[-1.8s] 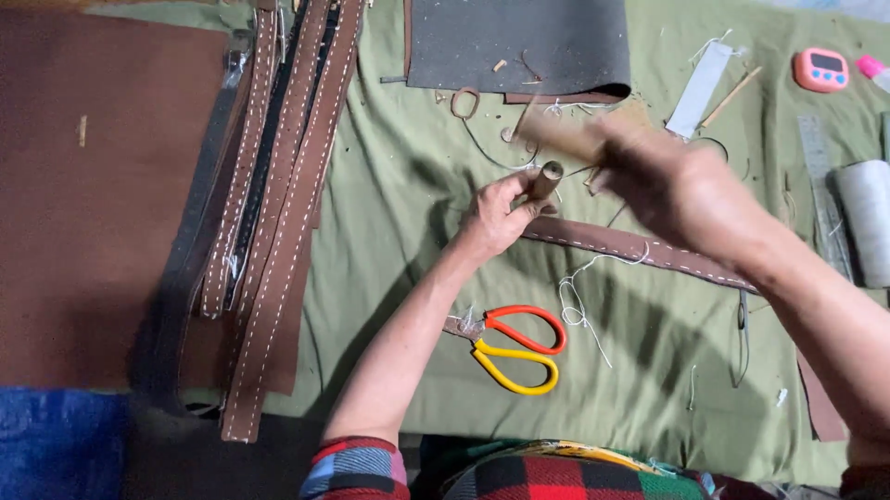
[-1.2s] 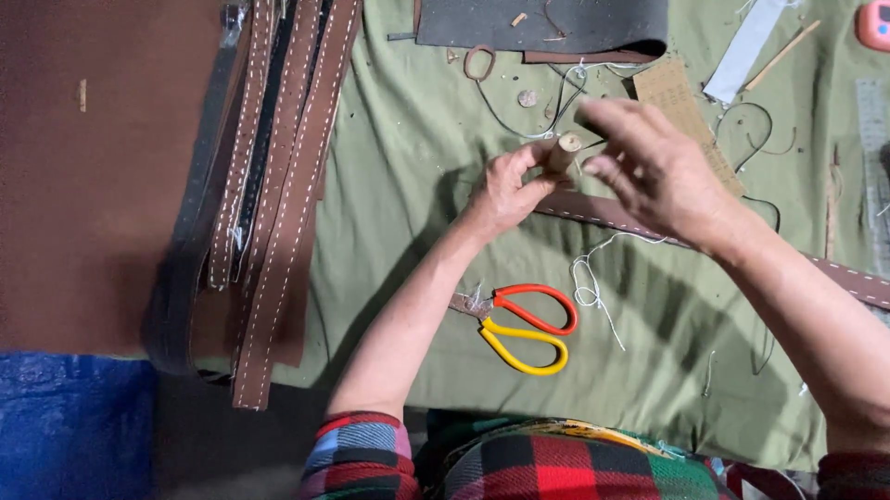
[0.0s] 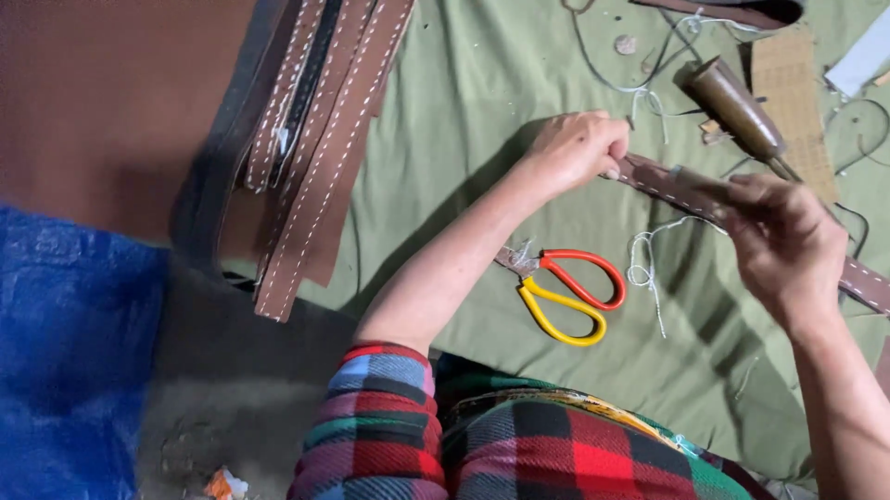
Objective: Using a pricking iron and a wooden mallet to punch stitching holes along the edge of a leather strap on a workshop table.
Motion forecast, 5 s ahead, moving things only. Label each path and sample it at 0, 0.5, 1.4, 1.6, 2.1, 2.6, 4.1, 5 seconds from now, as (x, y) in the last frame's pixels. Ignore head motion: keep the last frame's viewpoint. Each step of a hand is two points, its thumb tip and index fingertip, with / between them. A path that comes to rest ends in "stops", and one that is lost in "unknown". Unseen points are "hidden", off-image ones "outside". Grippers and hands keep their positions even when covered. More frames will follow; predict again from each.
awl with light wooden handle: (706, 186) (700, 186) (775, 187) (747, 179) (727, 165) (721, 161) (661, 107) (656, 106)
chisel-like mallet with thick dark wooden handle: (755, 132) (755, 132) (755, 132) (755, 132) (755, 132) (755, 132) hidden (756, 99)
brown leather strap with white stitching and loose thread: (716, 208) (671, 199) outside (881, 244) (850, 227) (844, 222) outside outside
left hand: (617, 173)/(612, 160) (617, 170)/(612, 162) (602, 169)/(600, 139) (600, 171)/(597, 135) (601, 172)/(596, 135) (601, 170)/(597, 135) (665, 134)/(670, 106) (663, 140)/(655, 106)
right hand: (727, 209)/(738, 193) (699, 192)/(718, 172) (765, 175)/(775, 182) (752, 170)/(768, 184) (729, 155)/(732, 162) (724, 151)/(728, 156) outside (753, 139)/(776, 106)

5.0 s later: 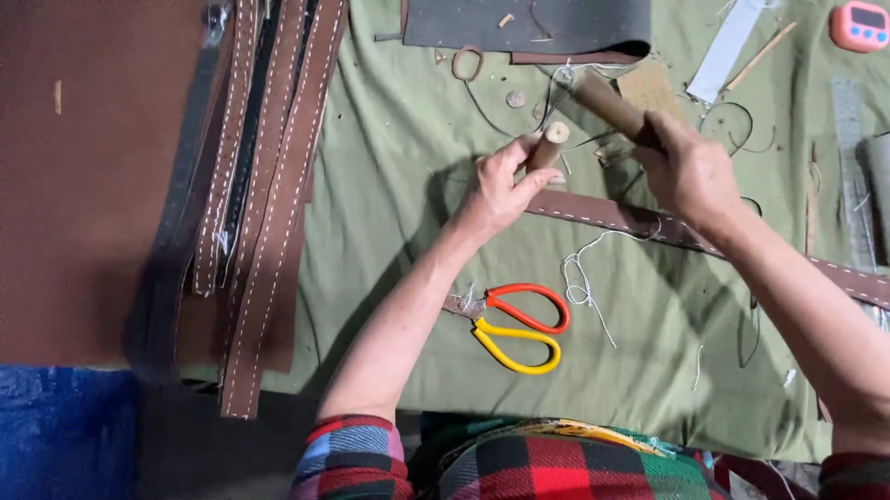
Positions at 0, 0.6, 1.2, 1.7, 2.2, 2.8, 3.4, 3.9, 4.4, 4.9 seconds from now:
awl with light wooden handle: (545, 149) (575, 162) (609, 190) (555, 238) (622, 158) hidden hidden hidden hidden hidden
chisel-like mallet with thick dark wooden handle: (633, 122) (642, 144) stops
brown leather strap with white stitching and loose thread: (681, 231) (642, 223) (750, 249) (842, 228) (881, 203) (853, 184) (806, 208) (784, 231) (857, 210) (860, 172)
left hand: (560, 175)/(545, 148) (514, 190)/(523, 180) (524, 194)/(527, 189) (508, 195)/(519, 187) (515, 192)/(522, 181) (520, 194)/(519, 172) (516, 202)/(508, 184) (540, 210)/(527, 206) (603, 218)/(598, 205) (608, 218)/(608, 197)
right hand: (639, 155)/(647, 126) (606, 158)/(602, 134) (636, 194)/(646, 181) (545, 287)/(530, 281) (624, 143)/(637, 158) (854, 191)/(850, 180) (833, 290)/(843, 280) (829, 295)/(849, 298) outside (646, 260)/(631, 219)

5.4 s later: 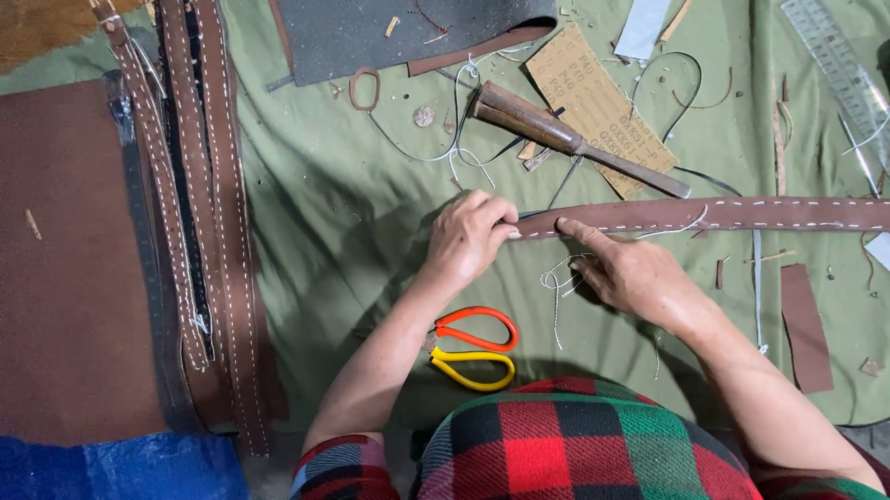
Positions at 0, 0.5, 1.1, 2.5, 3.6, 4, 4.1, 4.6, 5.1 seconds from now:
awl with light wooden handle: hidden hidden hidden (620, 176) (601, 190) (560, 196) (560, 206) (545, 201) hidden
chisel-like mallet with thick dark wooden handle: (567, 139) (567, 139) (567, 139) (567, 139) (567, 139) (567, 139) (567, 139) (577, 129) (625, 221)
left hand: (515, 232)/(513, 223) (518, 220)/(510, 219) (524, 227)/(530, 221) (529, 228)/(532, 217) (526, 228)/(531, 214) (572, 220)/(566, 172) (575, 221)/(571, 186) (568, 220)/(562, 190) (548, 219)/(538, 182)
right hand: (584, 268)/(568, 221) (583, 269)/(569, 222) (587, 272)/(577, 219) (561, 201)/(574, 198) (542, 199)/(552, 202) (554, 221)/(553, 219) (572, 232)/(575, 217) (562, 148)/(557, 103) (608, 260)/(592, 188)

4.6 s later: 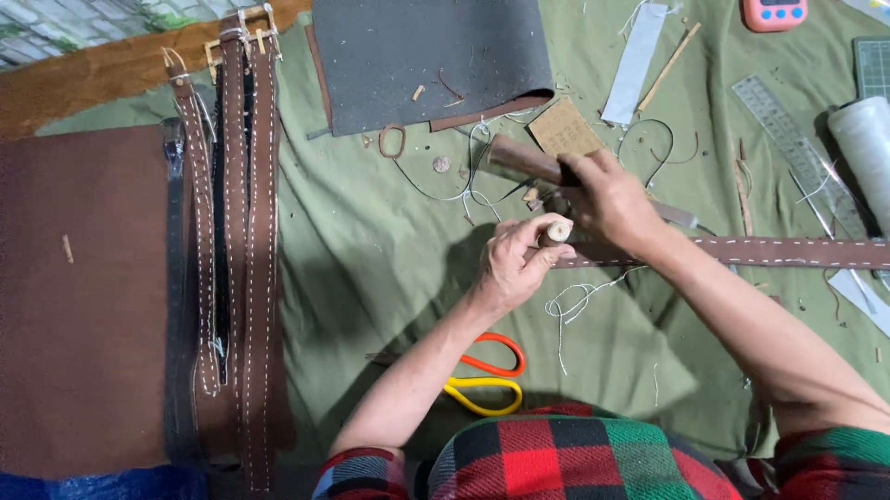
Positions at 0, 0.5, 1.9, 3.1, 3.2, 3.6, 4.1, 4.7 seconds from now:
awl with light wooden handle: (553, 233) hidden hidden (589, 264) (568, 273) (549, 302) (618, 250) (626, 239)
chisel-like mallet with thick dark wooden handle: (577, 178) (626, 238) (622, 192) stops
brown leather strap with white stitching and loose thread: (723, 250) (723, 250) (723, 250) (697, 252) (695, 251) (694, 250) (700, 249) (708, 250)
left hand: (574, 250)/(568, 224) (556, 249)/(545, 219) (563, 251)/(556, 238) (527, 266)/(533, 249) stops
right hand: (564, 194)/(559, 156) (613, 272)/(598, 211) (564, 256)/(539, 225) (610, 297)/(600, 305) (576, 313)/(562, 309) (548, 351)/(540, 339) (587, 256)/(603, 234) (617, 248)/(628, 226)

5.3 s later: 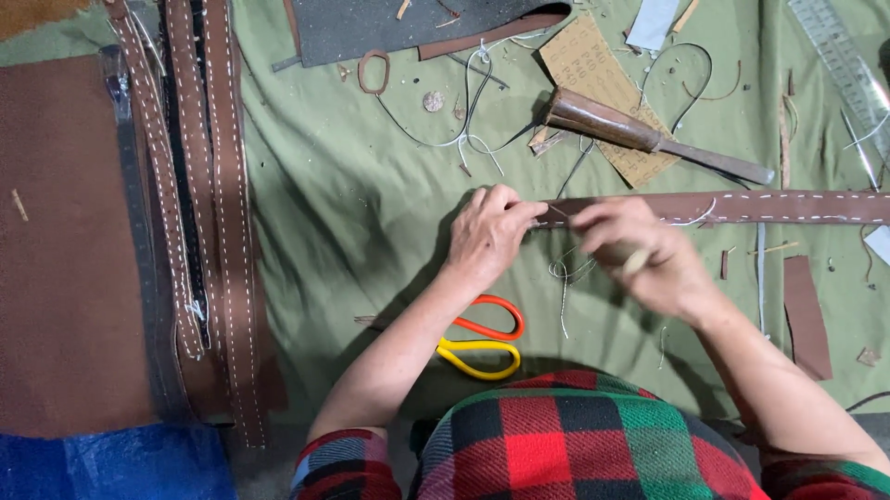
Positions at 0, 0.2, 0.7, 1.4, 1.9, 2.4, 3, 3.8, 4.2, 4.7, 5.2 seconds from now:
awl with light wooden handle: (612, 244) (581, 279) (635, 229) (614, 257) (620, 237) (627, 185) (612, 210) (638, 218) (604, 254) stops
brown leather strap with white stitching and loose thread: (723, 207) (720, 206) (717, 207) (720, 207) (726, 208) (721, 206) (720, 206) (750, 210) (737, 207) (747, 204) (743, 203)
right hand: (602, 266)/(582, 249) (573, 278)/(555, 265) (587, 235)/(609, 220) (619, 268)/(592, 276) (588, 246)/(594, 219) (585, 200)/(596, 172) (569, 226)/(566, 201) (640, 226)/(648, 215) (605, 269)/(603, 234) (599, 281)/(598, 245) (605, 280)/(598, 255)

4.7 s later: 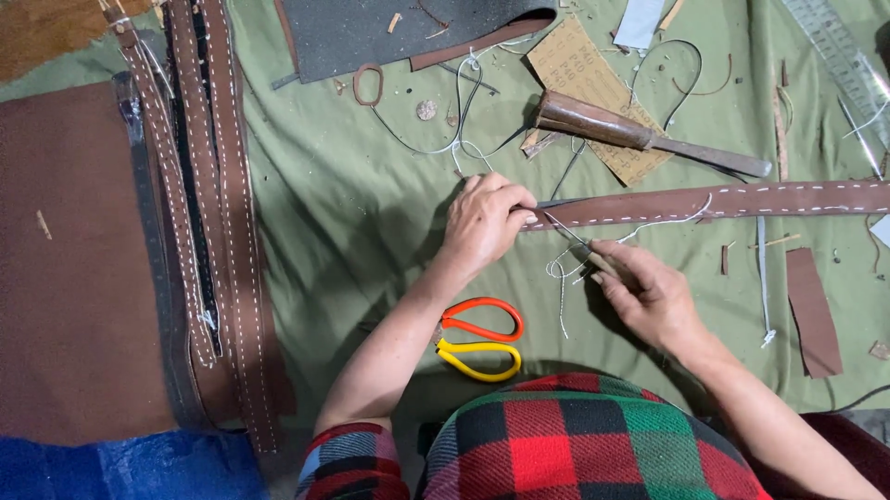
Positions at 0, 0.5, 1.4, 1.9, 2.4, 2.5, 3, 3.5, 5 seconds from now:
awl with light wooden handle: (601, 260) (593, 257) (582, 254) (580, 259) (585, 263) (585, 265) (581, 271) (577, 268) (554, 221)
left hand: (527, 216)/(532, 207) (529, 220)/(529, 205) (528, 212)/(527, 209) (528, 219)/(525, 218) (531, 222)/(531, 224) (527, 228)/(526, 234) (528, 223)/(529, 225) (526, 226)/(530, 226) (519, 218)/(508, 220)
right hand: (593, 280)/(589, 245) (597, 280)/(588, 254) (593, 282)/(584, 260) (593, 286)/(583, 265) (596, 291)/(590, 268) (600, 294)/(590, 274) (593, 292)/(585, 273) (586, 295)/(584, 270) (568, 234)/(577, 229)

